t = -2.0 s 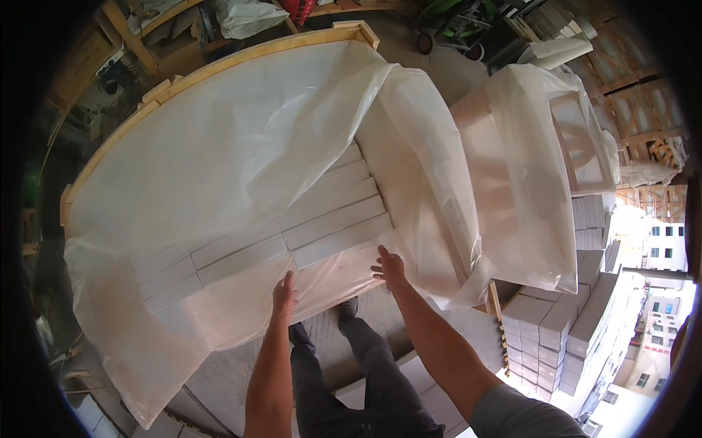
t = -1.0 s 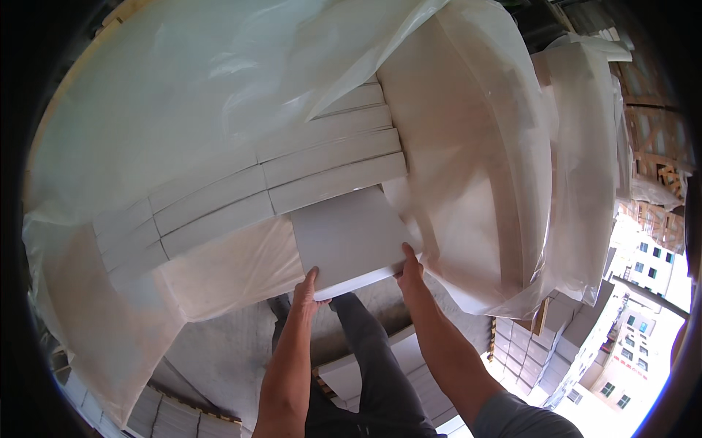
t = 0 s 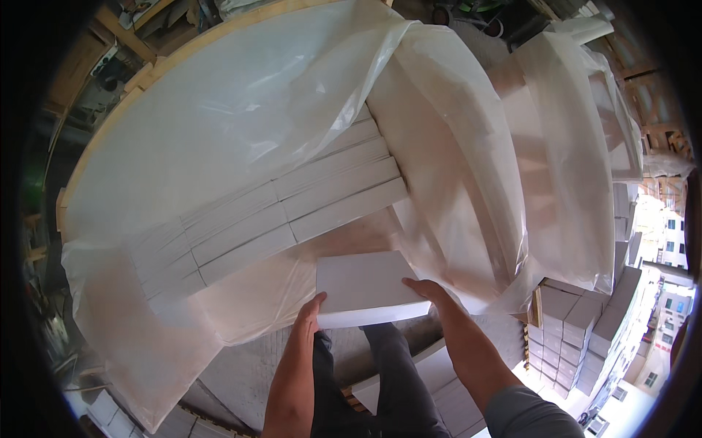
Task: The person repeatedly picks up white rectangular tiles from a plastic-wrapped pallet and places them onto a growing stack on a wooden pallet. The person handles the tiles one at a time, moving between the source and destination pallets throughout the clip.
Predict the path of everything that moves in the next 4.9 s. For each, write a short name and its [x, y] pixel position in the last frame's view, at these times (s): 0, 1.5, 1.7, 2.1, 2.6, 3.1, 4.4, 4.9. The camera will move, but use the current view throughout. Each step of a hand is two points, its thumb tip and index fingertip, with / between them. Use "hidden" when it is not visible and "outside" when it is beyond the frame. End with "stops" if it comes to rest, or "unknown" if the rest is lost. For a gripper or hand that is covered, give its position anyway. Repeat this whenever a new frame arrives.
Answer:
flat white tile box: [367, 287] outside outside outside outside [347, 433] [341, 411] [341, 413]
left hand: [323, 296]/[326, 301] [307, 420]/[298, 413] [315, 433]/[305, 425] outside/[320, 435] [347, 429]/[337, 423] [367, 428]/[359, 421] [341, 392]/[337, 385] [341, 406]/[337, 399]
right hand: [402, 283]/[407, 294] outside outside outside outside outside/[311, 433] [324, 425]/[319, 421] [310, 421]/[306, 417]

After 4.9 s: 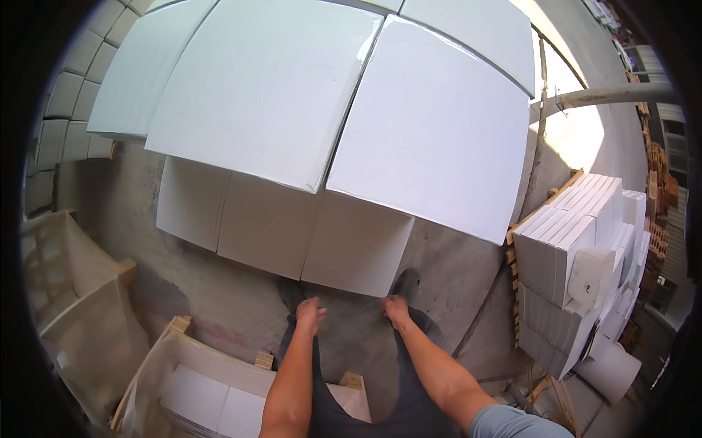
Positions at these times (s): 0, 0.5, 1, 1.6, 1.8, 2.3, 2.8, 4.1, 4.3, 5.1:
left hand: [316, 298]/[316, 298] [251, 333]/[255, 331] [298, 375]/[298, 377] [306, 401]/[307, 400] [298, 413]/[300, 412] outside/[289, 436] outside outside outside outside/[289, 430]
right hand: [384, 299]/[383, 301] [431, 307]/[426, 307] [489, 322]/[485, 324] [472, 326]/[468, 318] [449, 349]/[446, 339] [437, 378]/[441, 371] [323, 387]/[329, 380] [212, 420]/[217, 415] [210, 417]/[213, 409] [220, 429]/[224, 415]

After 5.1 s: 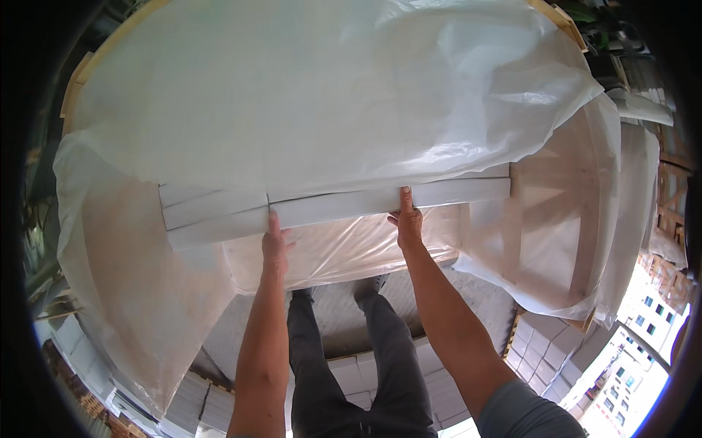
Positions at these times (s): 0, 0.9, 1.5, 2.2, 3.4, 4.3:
flat white tile box: [339, 207] [339, 212] [338, 212] [342, 227] [332, 349] [364, 375]
left hand: [273, 215]/[278, 218] [275, 228]/[279, 228] [272, 211]/[280, 221] [287, 240]/[290, 241] [293, 337]/[287, 341] [389, 378]/[372, 368]
right hand: [406, 190]/[395, 197] [408, 203]/[398, 206] [406, 204]/[401, 206] [396, 224]/[394, 227] [373, 368]/[369, 372] [383, 417]/[366, 412]

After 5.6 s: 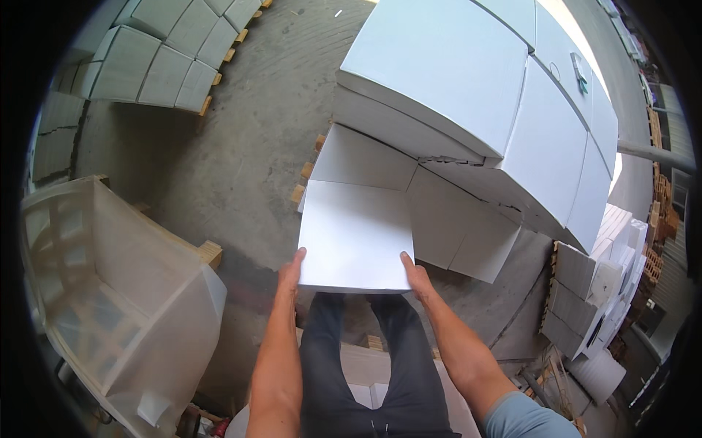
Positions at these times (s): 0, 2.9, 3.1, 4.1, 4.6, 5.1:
flat white tile box: [356, 235] [354, 190] stops
left hand: [302, 256]/[307, 265] [374, 418]/[380, 412] [403, 423]/[410, 416] [433, 432]/[435, 425] [448, 406]/[450, 400] [419, 430]/[421, 414]
right hand: [410, 261]/[405, 275] [487, 308]/[487, 304] [482, 306]/[482, 301] [395, 402]/[402, 396] [359, 429]/[359, 421] [379, 431]/[372, 420]

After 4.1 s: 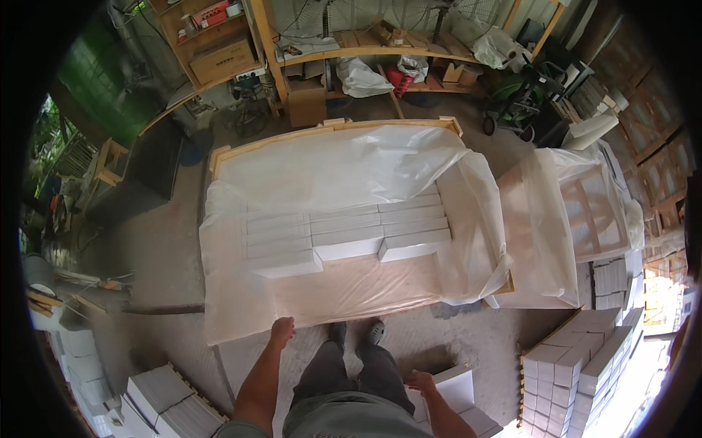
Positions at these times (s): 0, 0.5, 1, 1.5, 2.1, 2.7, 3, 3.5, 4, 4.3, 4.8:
flat white tile box: [282, 263] [282, 263] [282, 263] [287, 275] [296, 287] [303, 295] [312, 305] [348, 375] [360, 396] [375, 402] [396, 411]
left hand: [291, 319]/[293, 324] [290, 340]/[294, 346] [255, 262]/[264, 276] [258, 271]/[264, 281] [265, 300]/[270, 304] [271, 304]/[277, 311] [278, 311]/[284, 317] [326, 348]/[323, 354] [363, 361]/[353, 359] [395, 372]/[384, 370] [418, 393]/[409, 388]
right hand: [413, 372]/[410, 376] [384, 297]/[385, 301] [313, 252]/[325, 257] [306, 259]/[319, 261] [318, 279]/[323, 285] [317, 275]/[324, 284] [331, 293]/[339, 302] [373, 390]/[368, 399] [369, 421]/[355, 422] [367, 426]/[352, 420] [373, 427]/[360, 419]

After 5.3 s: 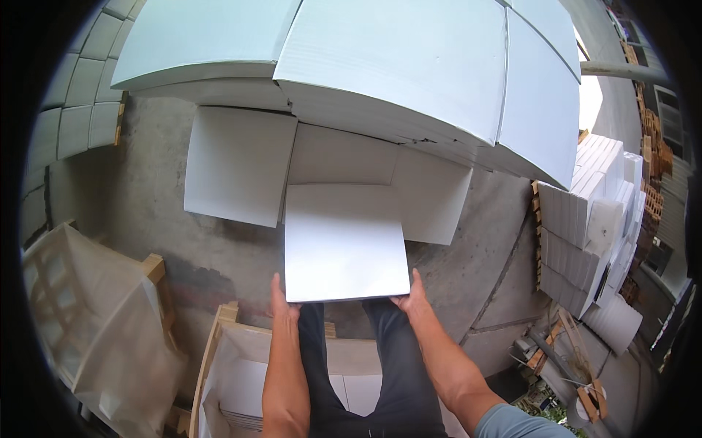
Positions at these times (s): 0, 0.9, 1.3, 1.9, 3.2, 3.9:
flat white tile box: [344, 241] [341, 180] [337, 181] [337, 181] [337, 181] hidden
left hand: [280, 274]/[295, 271] [263, 223]/[284, 222] [277, 242]/[289, 248] [234, 334]/[244, 329] [362, 428]/[367, 417] [296, 420]/[299, 405]
right hand: [411, 269]/[398, 270] [388, 227]/[373, 231] [389, 237]/[381, 250] [405, 294]/[406, 292] [290, 399]/[302, 389] [234, 403]/[239, 393]

